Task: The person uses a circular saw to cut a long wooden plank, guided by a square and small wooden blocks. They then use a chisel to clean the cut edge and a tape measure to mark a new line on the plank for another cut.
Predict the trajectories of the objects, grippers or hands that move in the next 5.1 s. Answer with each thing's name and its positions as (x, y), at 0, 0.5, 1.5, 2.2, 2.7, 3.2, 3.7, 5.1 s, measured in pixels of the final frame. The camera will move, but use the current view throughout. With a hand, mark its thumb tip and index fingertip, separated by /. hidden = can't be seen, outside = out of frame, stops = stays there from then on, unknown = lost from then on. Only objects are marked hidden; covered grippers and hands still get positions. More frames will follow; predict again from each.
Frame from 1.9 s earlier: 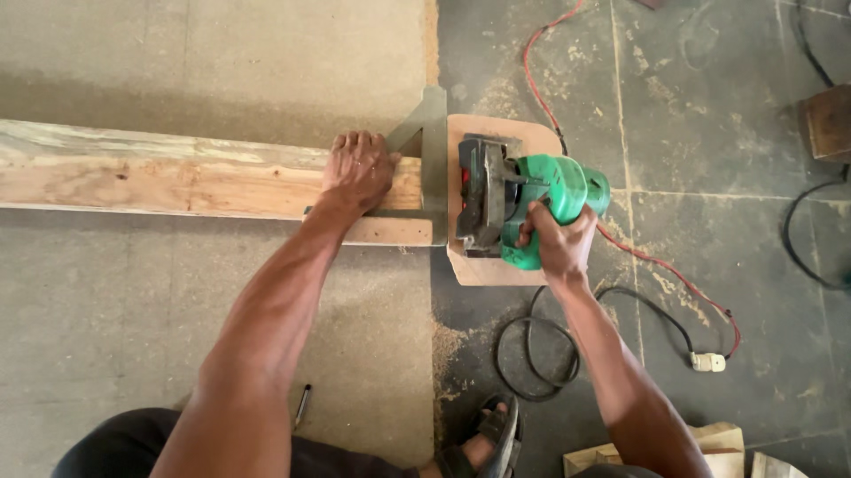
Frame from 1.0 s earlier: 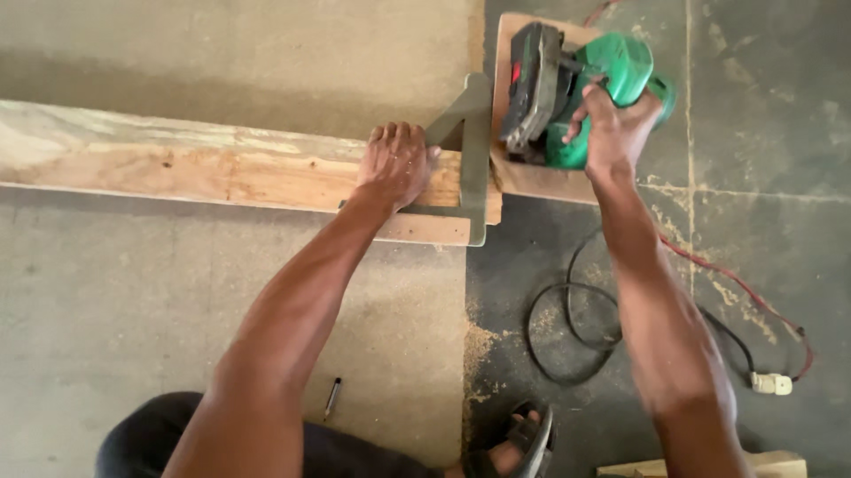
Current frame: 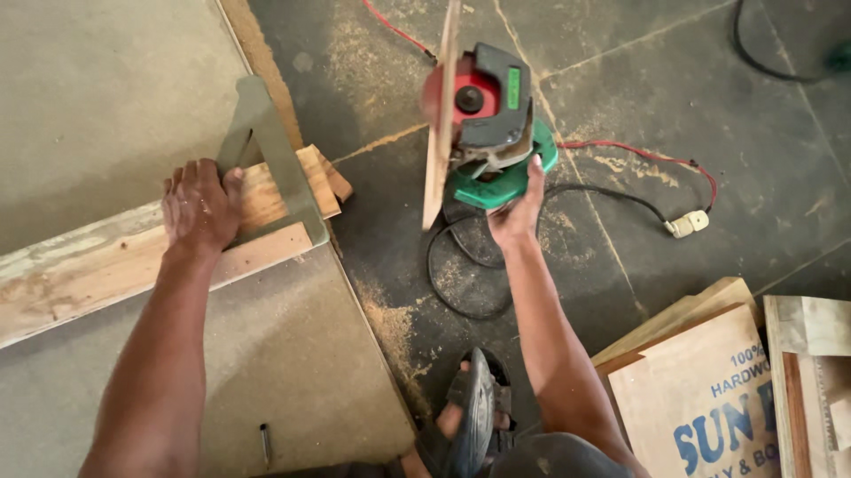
green circular saw with wooden base plate: (489, 122) (471, 128) (463, 153) stops
grey triangular square with wooden fence: (266, 179) (260, 193) (254, 219) (244, 223) (243, 223) (224, 232) (147, 245) (242, 201)
long wooden plank: (153, 250) (153, 250) (153, 250) (153, 250) (153, 250) (37, 302) (21, 250) (85, 246)
small wooden offcut block: (336, 181) (336, 181) (336, 181) (297, 193) (319, 188) stops
left hand: (237, 171)/(218, 176) (227, 179)/(208, 181) (225, 208)/(204, 209) (215, 214)/(195, 214) (212, 216)/(189, 216) (194, 234)/(168, 218) (101, 244)/(78, 226) (217, 181)/(206, 181)
right hand: (538, 153)/(512, 144) (528, 143)/(469, 201) (425, 290)/(427, 286) (314, 239)/(292, 202) (315, 255)/(291, 192) (283, 258)/(256, 221) (278, 245)/(289, 222) (295, 242)/(304, 225)

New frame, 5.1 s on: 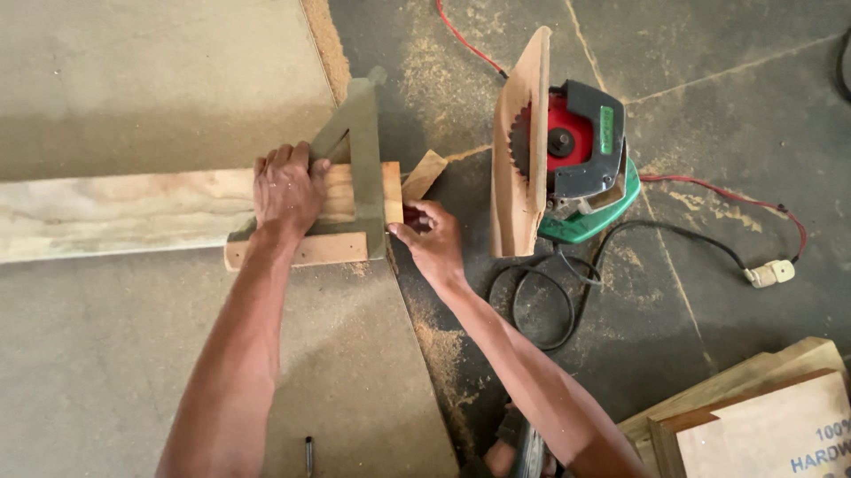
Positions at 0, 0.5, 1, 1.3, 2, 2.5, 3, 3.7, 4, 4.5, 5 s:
green circular saw with wooden base plate: (568, 153) (568, 153) (568, 153) (568, 153) (568, 153) (571, 148) (519, 286) (485, 271) (480, 267) (483, 262) (543, 291)
grey triangular square with wooden fence: (342, 183) (342, 183) (344, 182) (344, 183) (345, 186) (349, 182) (353, 181) (357, 182) (358, 179) (359, 179) (347, 180)
long wooden plank: (199, 212) (216, 219) stops
right hand: (391, 228)/(400, 211) (394, 225)/(404, 193) (396, 226)/(394, 197) (395, 225)/(396, 195) (577, 274)/(580, 262) (616, 178)/(609, 162) (554, 322)/(549, 295) (494, 308)/(495, 294) (493, 300)/(495, 286) (507, 282)/(515, 261) (561, 328)/(563, 303)

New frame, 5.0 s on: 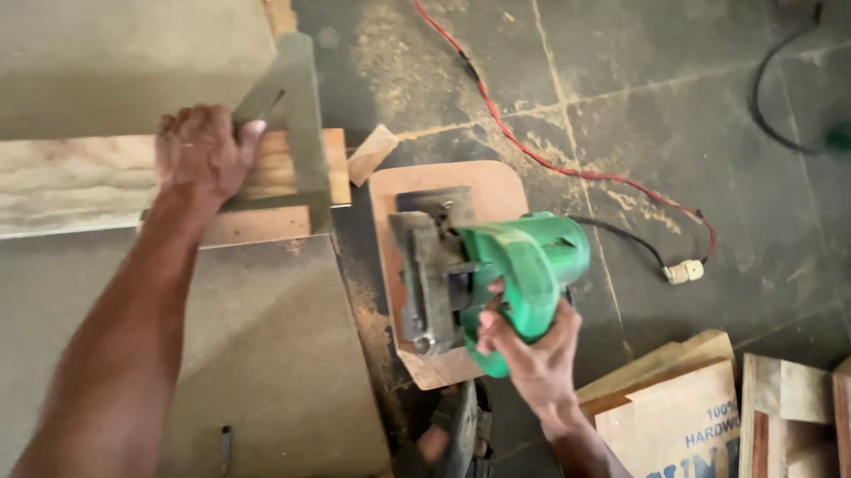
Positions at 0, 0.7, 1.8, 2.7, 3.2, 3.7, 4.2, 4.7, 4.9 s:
green circular saw with wooden base plate: (475, 276) (419, 269) (386, 213) (375, 109) (432, 66) (563, 180) (554, 180) (546, 177) (545, 188)
left hand: (255, 126)/(229, 135) (275, 126)/(246, 138) (277, 121)/(249, 124) (277, 117)/(249, 120) (266, 120)/(240, 127) (244, 128)/(209, 137) (243, 129)/(210, 137) (253, 129)/(221, 133) (255, 131)/(223, 132)
right hand: (489, 312)/(493, 288) (440, 310)/(441, 300) (432, 238)/(431, 235) (411, 109)/(422, 95) (474, 83)/(479, 69) (589, 230)/(581, 220) (582, 235)/(558, 211) (573, 232)/(510, 249) (565, 244)/(521, 255)

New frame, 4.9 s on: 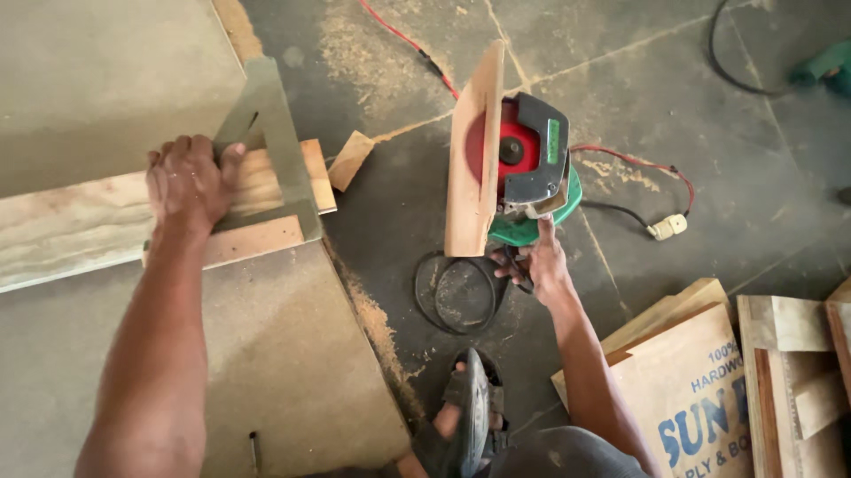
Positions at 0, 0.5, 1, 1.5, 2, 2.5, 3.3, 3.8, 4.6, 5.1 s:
grey triangular square with wooden fence: (266, 166) (263, 165) (283, 201) (326, 266) outside outside outside stops
long wooden plank: (160, 212) (160, 212) (160, 212) (103, 309) (99, 293) (102, 294) (100, 292) (194, 183) (219, 185) (154, 267)
left hand: (238, 150)/(209, 156) (238, 150)/(211, 156) (260, 184)/(232, 188) (300, 251)/(275, 245) outside outside (334, 295)/(263, 295) (327, 208)/(242, 223) (235, 312)/(225, 245) (87, 382)/(5, 346)
right hand: (550, 212)/(511, 230) (408, 338)/(400, 320) (330, 263)/(351, 207) (383, 296)/(389, 254) (389, 296)/(400, 243) (385, 295)/(375, 229) (401, 290)/(400, 224) (379, 339)/(385, 288) (408, 367)/(398, 353) outside

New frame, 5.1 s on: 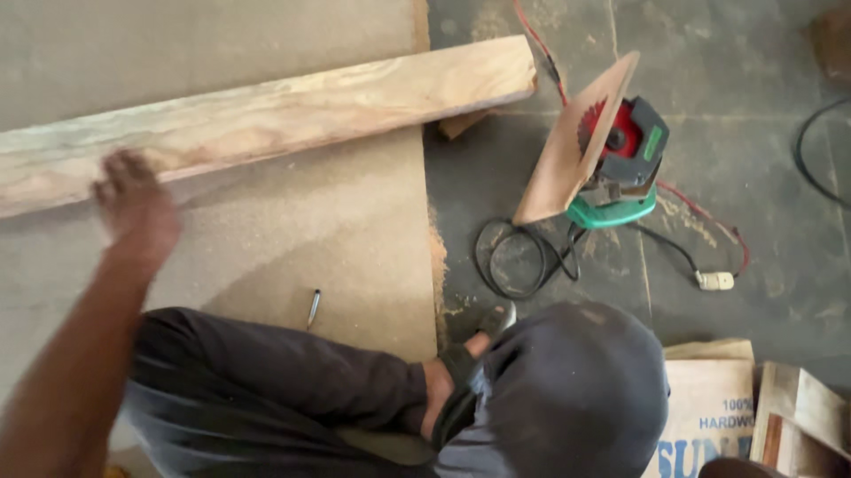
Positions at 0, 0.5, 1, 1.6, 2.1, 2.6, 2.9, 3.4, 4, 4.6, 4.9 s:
long wooden plank: (259, 122) (251, 137) (251, 137) (264, 112) (276, 126) (289, 126) (298, 126) (297, 128) (316, 127) (283, 175) (283, 180)
short black pencil: (314, 308) (314, 308) (314, 308) (345, 252) (255, 147) (219, 131) (222, 115) (234, 138) (270, 253) stops
chisel with blue and red handle: outside outside outside outside outside outside outside outside outside (135, 265) (168, 243)
left hand: (164, 197)/(125, 134) (373, 202)/(386, 143) (351, 257)/(350, 225) (355, 278)/(356, 255) (271, 164)/(273, 167) (220, 127)/(211, 113) (242, 124)/(235, 119) (246, 140)/(247, 143) (61, 444)/(0, 445) (150, 293)/(133, 254) (176, 271)/(180, 236)
right hand: (688, 407)/(675, 351) (754, 369)/(755, 322) (595, 254)/(594, 227) (427, 135)/(422, 77) (414, 174)/(416, 116) (420, 168)/(405, 120) (433, 134)/(424, 110) (463, 120)/(482, 95) (436, 151)/(410, 103) (386, 208)/(360, 151) (383, 216)/(354, 157)

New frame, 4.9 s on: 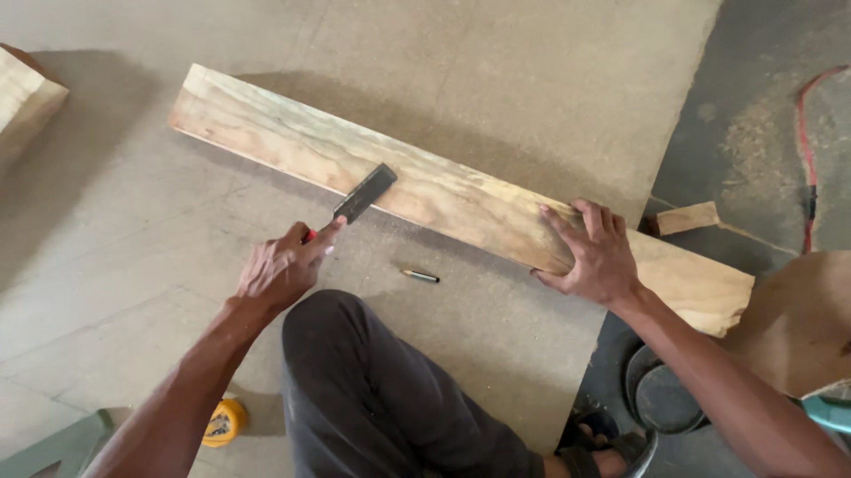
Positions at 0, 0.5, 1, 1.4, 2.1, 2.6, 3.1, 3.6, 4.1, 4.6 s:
long wooden plank: (459, 202) (459, 202) (459, 202) (450, 198) (445, 200) (445, 200) (445, 200) (445, 200) (465, 208) (428, 187)
chisel with blue and red handle: (332, 222) (355, 212) (322, 203) (292, 219) (317, 230) (373, 234) (382, 241) (401, 250) (391, 244) (367, 240)
left hand: (326, 249)/(344, 218) (342, 243)/(360, 212) (311, 232)/(325, 200) (293, 238)/(292, 215) (327, 234)/(295, 237) (383, 236)/(349, 238) (389, 242)/(358, 239) (401, 252)/(370, 247) (402, 248)/(369, 244) (372, 236)/(340, 233)
right hand: (539, 280)/(544, 209) (538, 280)/(547, 210) (535, 276)/(526, 227) (595, 337)/(612, 289) (357, 275)/(366, 222) (416, 286)/(427, 232) (427, 290)/(435, 242) (651, 304)/(695, 292) (684, 346)/(740, 335) (667, 343)/(699, 319)

